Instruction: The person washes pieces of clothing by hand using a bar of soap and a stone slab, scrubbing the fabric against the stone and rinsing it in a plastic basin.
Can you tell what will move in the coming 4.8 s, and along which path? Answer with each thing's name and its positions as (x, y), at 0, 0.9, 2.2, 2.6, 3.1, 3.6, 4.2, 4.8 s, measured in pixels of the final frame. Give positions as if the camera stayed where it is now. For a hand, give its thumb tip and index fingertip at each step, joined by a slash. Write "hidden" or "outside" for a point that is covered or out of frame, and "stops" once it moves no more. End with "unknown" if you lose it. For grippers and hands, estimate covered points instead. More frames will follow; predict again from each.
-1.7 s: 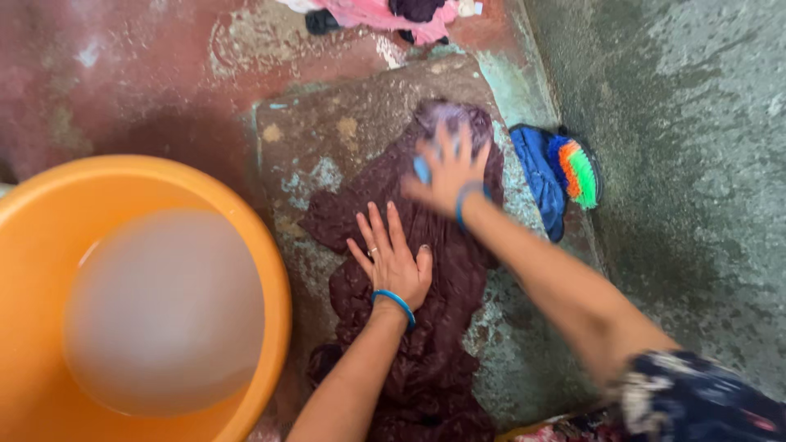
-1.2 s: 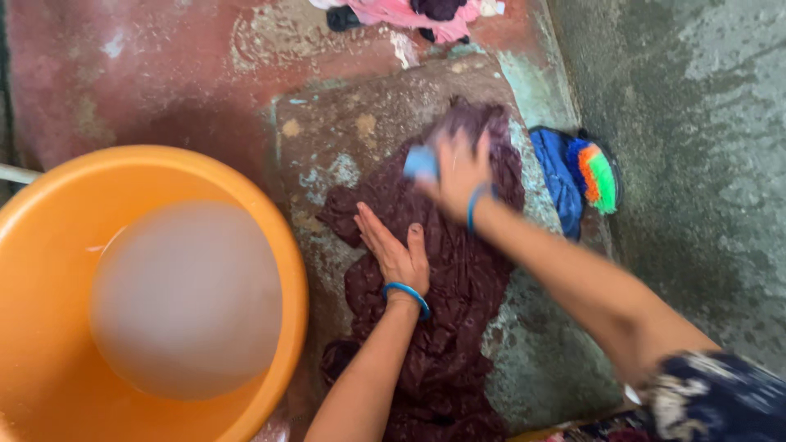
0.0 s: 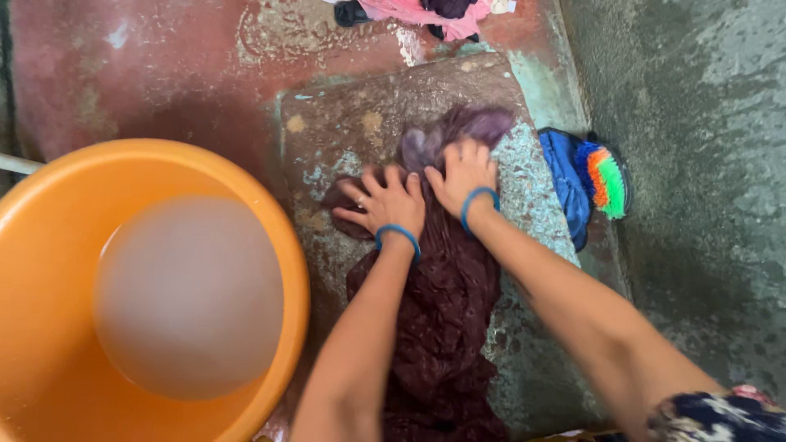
maroon garment: (440, 285) (437, 302) (435, 363) (443, 378) (436, 394) (456, 350) (426, 290) (399, 269)
left hand: (417, 186)/(396, 172) (430, 174)/(407, 154) (460, 287)/(442, 270) (453, 262)/(441, 269) (459, 283)/(440, 266) (417, 403)/(421, 331) (459, 258)/(454, 217) (164, 247)/(181, 253)
right hand: (427, 176)/(447, 154) (439, 182)/(443, 148) (448, 287)/(448, 269) (446, 271)/(446, 272) (450, 267)/(450, 271) (514, 228)/(519, 204) (513, 376)/(510, 371) (469, 365)/(475, 357)

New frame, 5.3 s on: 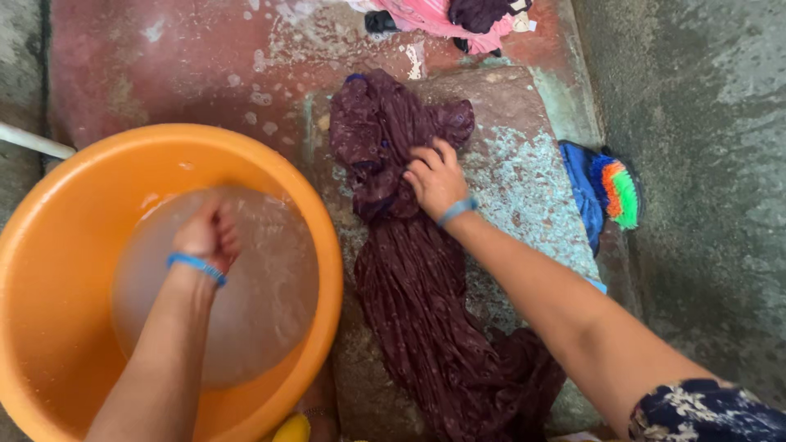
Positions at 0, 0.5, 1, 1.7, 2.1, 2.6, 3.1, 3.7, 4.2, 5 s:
maroon garment: (415, 258) (441, 274) (453, 277) (459, 315) (465, 308) (473, 363) (475, 376) (473, 377) (462, 220) (426, 220)
left hand: (221, 204)/(228, 217) (360, 187)/(380, 174) (448, 145)/(421, 103) (453, 203)/(442, 181) (447, 183)/(427, 162) (460, 312)/(444, 284) (452, 285)/(442, 271) (470, 352)/(498, 301) (445, 164)/(434, 117) (207, 258)/(218, 256)
right hand: (400, 178)/(404, 164) (525, 119)/(519, 132) (455, 201)/(459, 187) (458, 192)/(460, 179) (455, 179)/(458, 176) (458, 287)/(456, 280) (451, 259)/(451, 276) (483, 352)/(532, 289) (505, 176)/(560, 81) (462, 292)/(444, 256)

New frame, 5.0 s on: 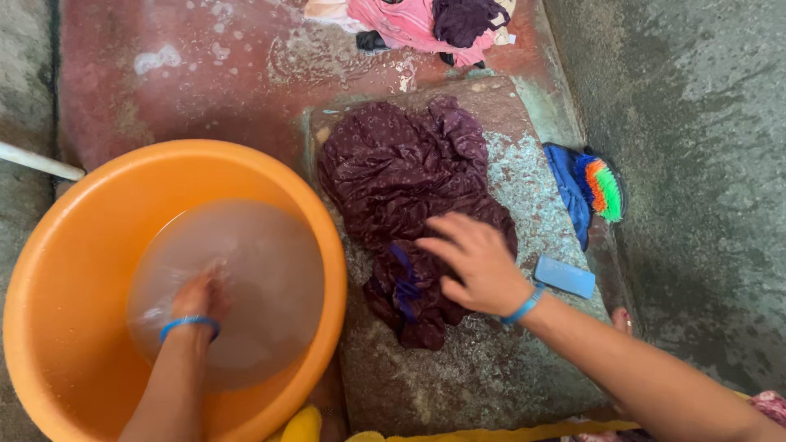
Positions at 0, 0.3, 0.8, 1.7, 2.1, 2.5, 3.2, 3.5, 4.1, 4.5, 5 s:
maroon garment: (411, 209) (429, 234) (462, 283) (455, 277) (449, 286) (452, 298) (473, 343) (476, 335) (477, 350) (487, 350) (489, 347)
left hand: (210, 263)/(220, 262) (223, 222)/(263, 226) (187, 240)/(206, 243) (190, 250)/(215, 257) (373, 154)/(372, 123) (426, 171)/(393, 133) (430, 228)/(418, 205) (423, 212)/(412, 190) (429, 233)/(419, 203) (436, 214)/(418, 193) (458, 329)/(444, 300)
right hand: (450, 275)/(430, 241) (460, 320)/(451, 307) (420, 247)/(407, 215) (391, 289)/(373, 252) (415, 193)/(430, 193) (422, 194)/(424, 174) (432, 217)/(439, 197) (428, 199)/(438, 179) (433, 224)/(440, 192) (437, 213)/(442, 196) (453, 336)/(454, 306)

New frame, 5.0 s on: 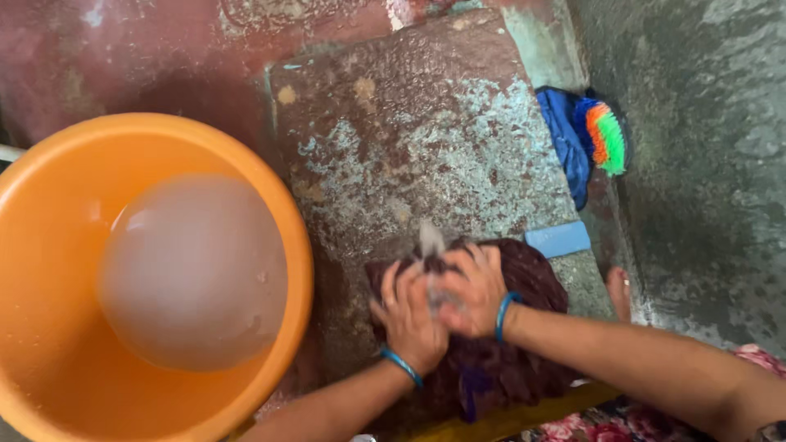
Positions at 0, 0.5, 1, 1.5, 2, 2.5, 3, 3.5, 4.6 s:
maroon garment: (476, 325) (466, 322) (465, 318) (394, 191) (390, 202) (455, 182) (424, 187) (460, 48) (420, 180)
left hand: (444, 308)/(428, 280) (418, 258)/(411, 258) (424, 246)/(415, 245) (204, 109)/(212, 88) (197, 218)/(245, 215) (158, 232)/(179, 225) (299, 183)/(341, 160) (179, 247)/(186, 251) (177, 236)/(202, 235)
right hand: (439, 317)/(438, 286) (428, 244)/(429, 249) (431, 234)/(433, 236) (433, 52)/(444, 43) (401, 223)/(401, 192) (516, 112)/(521, 98) (413, 232)/(408, 214) (636, 54)/(662, 29) (408, 276)/(398, 278)

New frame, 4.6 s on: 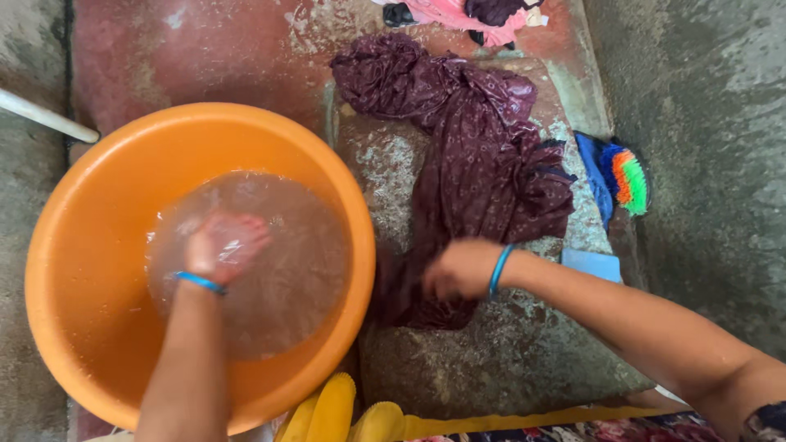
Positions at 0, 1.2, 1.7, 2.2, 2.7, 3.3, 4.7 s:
maroon garment: (467, 184) (465, 193) (457, 226) (443, 237) (450, 242) (457, 224) (478, 270)
left hand: (220, 214)/(242, 217) (214, 206)/(229, 208) (314, 135)/(350, 131) (230, 200)/(257, 207) (216, 218)/(226, 222) (380, 75)/(356, 48) (463, 194)/(449, 178)
right hand: (445, 275)/(434, 277) (491, 288)/(477, 288) (440, 140)/(440, 138) (428, 234)/(431, 222) (470, 263)/(461, 243) (421, 197)/(419, 162) (479, 189)/(477, 174)

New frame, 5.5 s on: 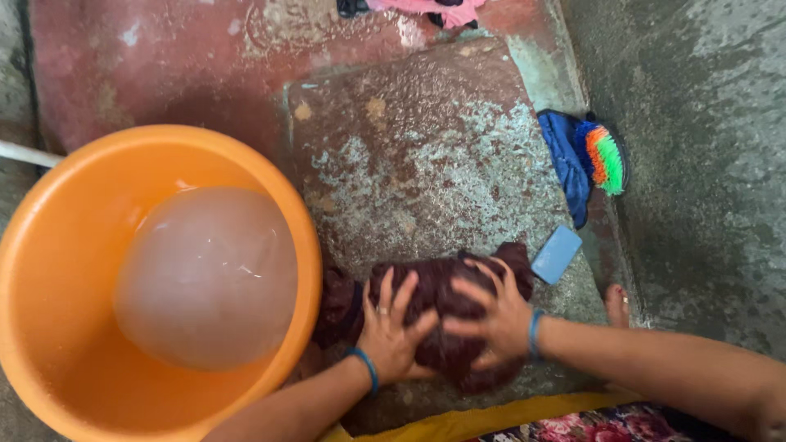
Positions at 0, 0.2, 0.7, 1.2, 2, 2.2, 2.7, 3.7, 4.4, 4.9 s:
maroon garment: (440, 313) (436, 292) (436, 251) (434, 246) (419, 279) (299, 298) (95, 362) (181, 286) (238, 254) (55, 377)
left hand: (439, 372)/(437, 311) (432, 321)/(418, 259) (414, 229)/(403, 224) (420, 220)/(396, 229) (380, 296)/(367, 237) (227, 347)/(218, 273) outside (173, 341)/(154, 290) (234, 327)/(204, 288) outside
right hand: (471, 364)/(442, 319) (454, 311)/(438, 262) (426, 247)/(432, 222) (436, 251)/(431, 239) (391, 283)/(373, 250) (325, 289)/(286, 238) (167, 297)/(134, 251) (248, 320)/(213, 269) (298, 337)/(286, 320) (144, 252)/(169, 204)

